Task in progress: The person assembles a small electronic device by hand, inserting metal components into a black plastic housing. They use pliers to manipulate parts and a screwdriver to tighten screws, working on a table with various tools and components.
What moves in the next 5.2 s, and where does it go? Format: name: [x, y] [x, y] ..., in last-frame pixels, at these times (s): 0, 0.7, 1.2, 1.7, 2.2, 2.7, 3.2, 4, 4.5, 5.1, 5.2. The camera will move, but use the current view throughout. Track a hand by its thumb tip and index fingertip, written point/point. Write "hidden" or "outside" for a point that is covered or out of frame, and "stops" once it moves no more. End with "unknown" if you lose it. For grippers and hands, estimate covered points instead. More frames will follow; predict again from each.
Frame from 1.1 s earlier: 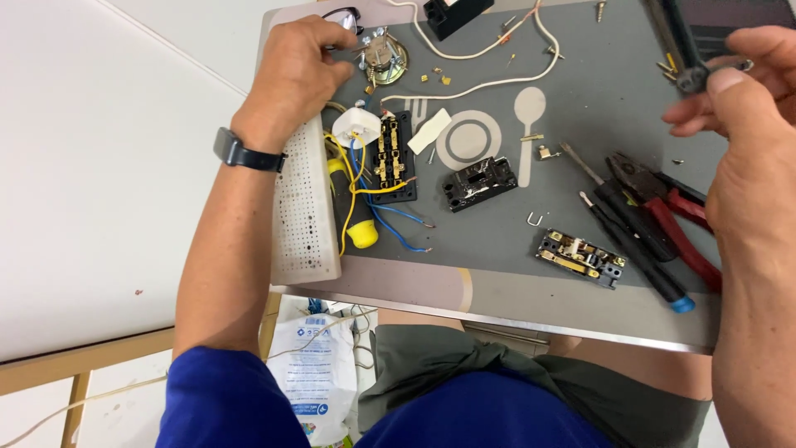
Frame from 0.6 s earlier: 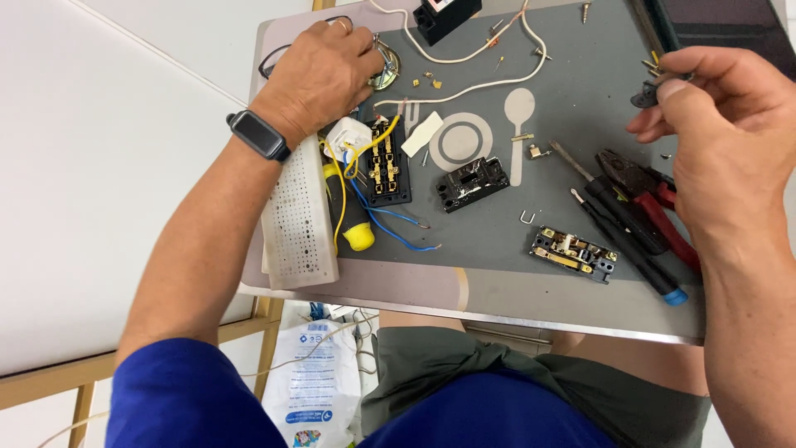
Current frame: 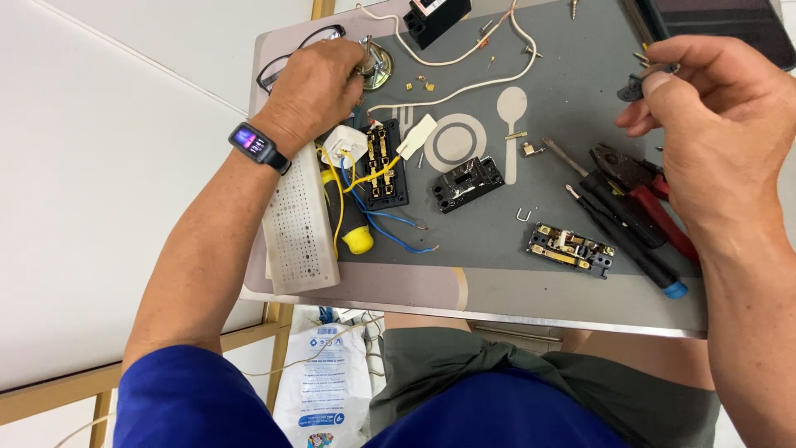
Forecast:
small black plastic switch lever: [634, 87] [628, 91] [611, 108] [594, 125] [577, 143] [583, 89] [563, 109] [549, 115] [553, 122] [552, 96] [553, 96]
small metal spring: hidden hidden [334, 40] hidden hidden hidden hidden hidden hidden [565, 95] [563, 98]
left hand: [353, 76]/[361, 65] [358, 73]/[353, 73] [329, 35]/[333, 45] [370, 272]/[355, 267] [546, 182]/[541, 186] [555, 89]/[565, 77] [561, 96]/[566, 79] [550, 93]/[561, 86] [556, 104]/[569, 101] [544, 95]/[540, 46] [544, 94]/[535, 36]
right hand: [655, 80]/[646, 55] [646, 83]/[641, 58] [639, 168]/[627, 191] [733, 220]/[714, 207] [591, 133]/[599, 110] [587, 82]/[589, 57] [572, 92]/[574, 83] [561, 103]/[558, 87] [568, 103]/[570, 101] [580, 100]/[573, 113] [577, 102]/[570, 114]

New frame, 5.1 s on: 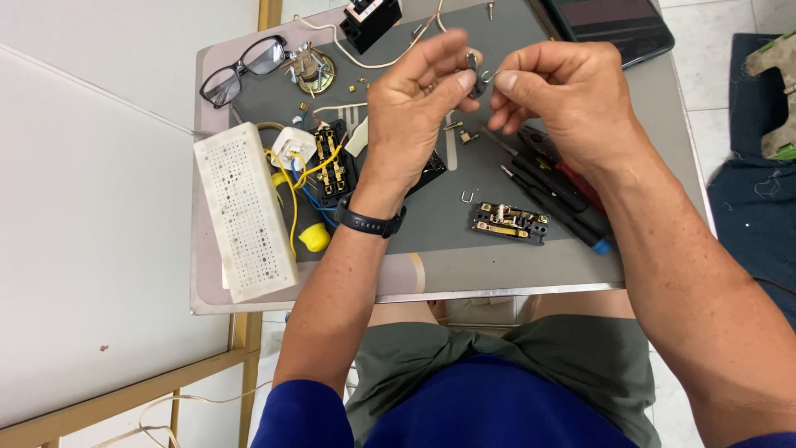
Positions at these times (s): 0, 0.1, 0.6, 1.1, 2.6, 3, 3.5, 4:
small metal spring: [486, 76] [485, 79] [480, 90] [481, 94] [490, 94] [486, 93] [488, 89] [485, 82]
left hand: [469, 79]/[461, 35] [469, 78]/[456, 28] [464, 70]/[462, 50] [470, 78]/[469, 57] [480, 98]/[481, 64] [475, 96]/[472, 50] [473, 90]/[470, 47] [471, 85]/[464, 41]
right hand: [499, 79]/[495, 92] [497, 82]/[493, 93] [493, 92]/[489, 106] [492, 94]/[491, 109] [497, 94]/[496, 112] [495, 86]/[494, 105] [501, 74]/[488, 84] [496, 76]/[488, 78]

